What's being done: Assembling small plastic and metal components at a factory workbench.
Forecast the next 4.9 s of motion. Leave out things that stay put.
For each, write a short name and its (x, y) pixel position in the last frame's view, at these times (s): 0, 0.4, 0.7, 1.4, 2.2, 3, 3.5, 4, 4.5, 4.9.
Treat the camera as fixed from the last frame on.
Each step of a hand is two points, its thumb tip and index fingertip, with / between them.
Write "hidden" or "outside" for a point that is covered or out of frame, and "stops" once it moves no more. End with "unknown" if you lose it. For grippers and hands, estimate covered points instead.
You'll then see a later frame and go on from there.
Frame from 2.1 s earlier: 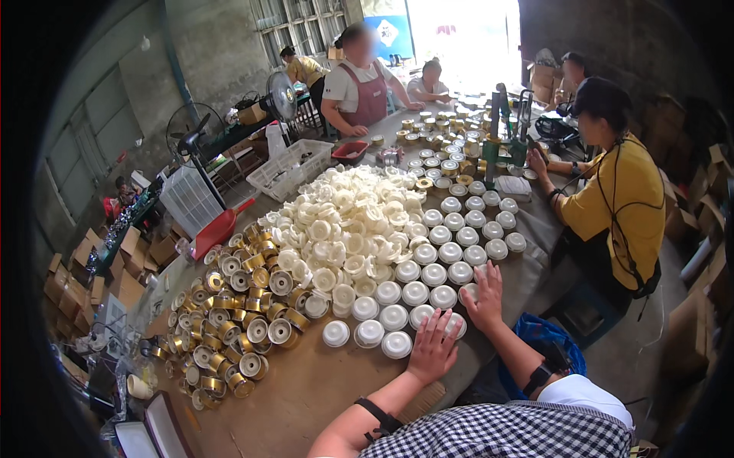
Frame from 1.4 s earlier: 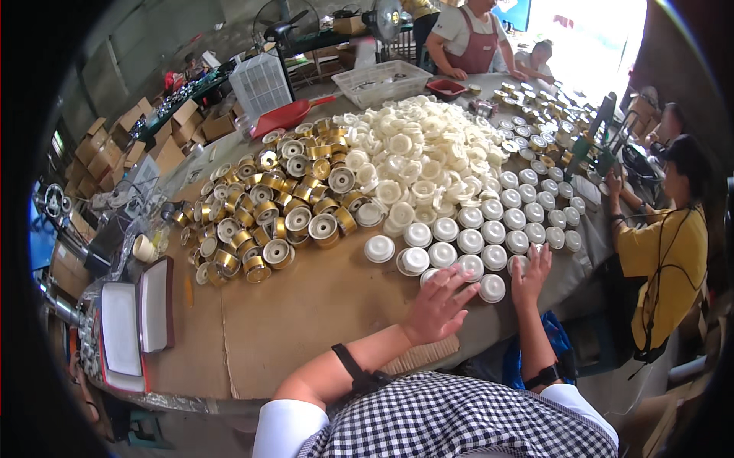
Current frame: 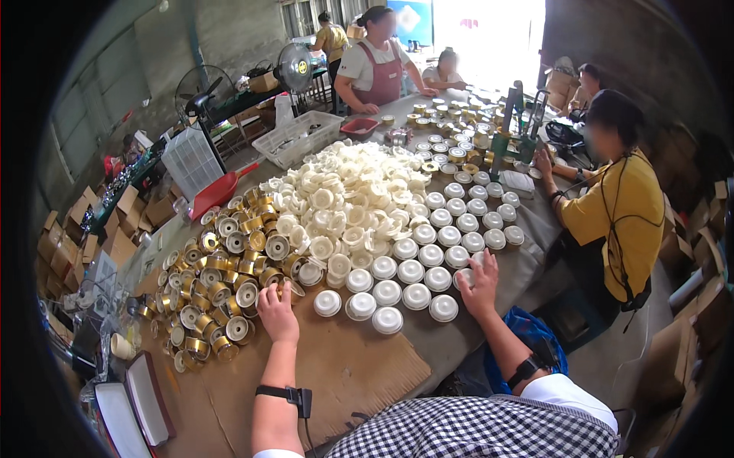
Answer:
gold cup with white lining: (291, 291) (287, 293) (294, 302) (280, 318) (317, 363) stops
gold cup with white lining: (273, 298) (267, 306) (269, 309) (257, 330) (288, 366) hidden hidden (283, 367) stops
white-topped round cap: (310, 273) (310, 273) (310, 273) (310, 273) (310, 273) (313, 275) (315, 287) (334, 300) stops
white-topped round cap: (327, 303) (327, 303) (327, 303) (327, 303) (327, 303) (327, 303) (325, 313) (342, 331) (350, 333) (344, 333)
left hand: (284, 300)/(286, 283) (278, 311)/(279, 302) (283, 314)/(284, 307) (268, 331)/(270, 325) (301, 362)/(301, 351) (325, 292)/(310, 264) (318, 301)/(312, 278) (342, 313)/(332, 288) (357, 311)/(338, 286) (338, 324)/(315, 296)

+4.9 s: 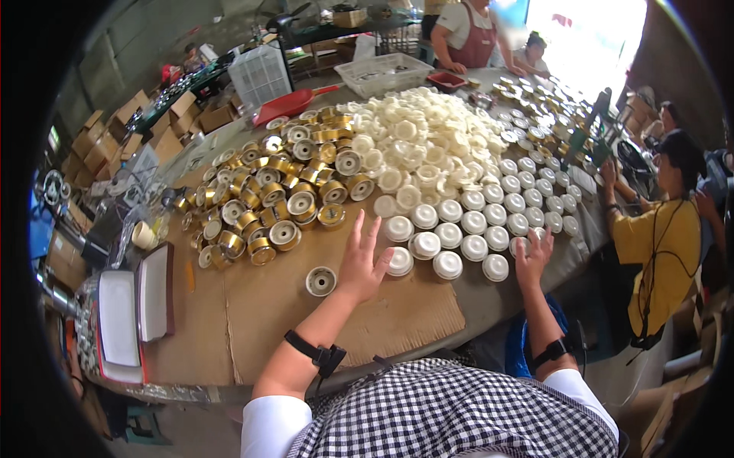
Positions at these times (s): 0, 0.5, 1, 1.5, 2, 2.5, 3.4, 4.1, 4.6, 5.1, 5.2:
gold cup with white lining: (262, 252) (258, 240) (269, 257) (269, 261) (268, 257) (267, 257) (268, 270) stops
gold cup with white lining: (283, 235) (283, 235) (283, 235) (283, 235) (283, 235) (283, 235) (283, 235) (283, 235) (283, 235) (284, 260) (287, 266)
gold cup with white lining: (302, 205) (302, 205) (302, 205) (302, 205) (302, 205) (302, 205) (302, 205) (302, 205) (301, 207) (304, 233) (302, 236)
white plastic insert: hidden hidden hidden hidden hidden hidden hidden hidden (296, 236) (291, 243) (292, 251)
left hand: (392, 252)/(377, 218) (290, 251)/(271, 231) (303, 268)/(287, 247) (303, 271)/(291, 255) (295, 266)/(290, 257) (291, 268)/(289, 260) (290, 277)/(277, 259) (304, 275)/(284, 246) (304, 272)/(286, 246) (303, 270)/(292, 274) (305, 271)/(294, 277)
right hand: (518, 241)/(531, 230) (397, 232)/(398, 203) (243, 277)/(263, 291) unknown

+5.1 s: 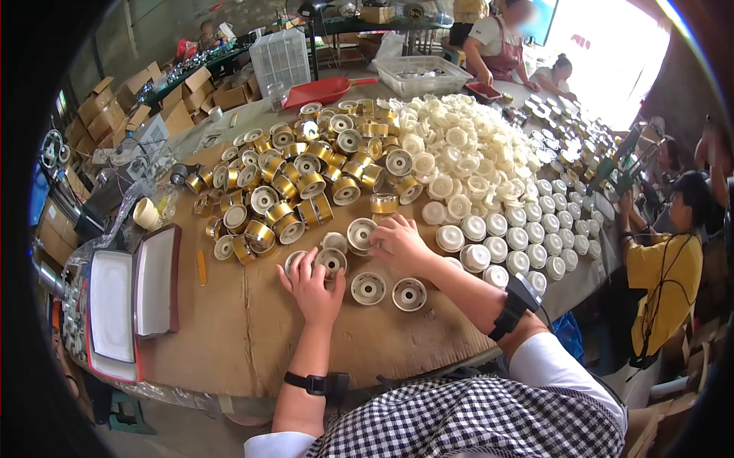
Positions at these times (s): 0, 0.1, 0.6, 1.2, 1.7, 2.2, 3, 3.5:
gold cup with white lining: (298, 264) (299, 265) (301, 264) (301, 264) (301, 264) (301, 264) (308, 282) (308, 282)
gold cup with white lining: (330, 262) (336, 270) (345, 284) (342, 293) stops
gold cup with white lining: (362, 235) (366, 239) (346, 261) stops
gold cup with white lining: (388, 229) (389, 227) (395, 226) (375, 281) stops
gold cup with white lining: (384, 204) (384, 204) (384, 204) (384, 204) (365, 220) (375, 217) (364, 250) (364, 250)
gold cup with white lining: (408, 190) (408, 190) (408, 190) (387, 220) (375, 242) (386, 233) (390, 269) (390, 269)
gold cup with white lining: hidden hidden hidden (403, 191) (403, 191) (403, 191) (403, 191) (389, 222)
left hand: (340, 272)/(326, 276) (342, 273)/(328, 279) (339, 276)/(328, 266) (312, 269)/(306, 257) (310, 268)/(307, 262) (311, 269)/(308, 265) (284, 273)/(284, 259) (290, 273)/(292, 261)
right hand: (374, 257)/(376, 243) (374, 260)/(378, 246) (399, 249)/(404, 236) (385, 234)/(392, 210) (364, 237)/(372, 210) (387, 213)/(386, 221) (370, 236)/(366, 220) (392, 219)/(385, 218)

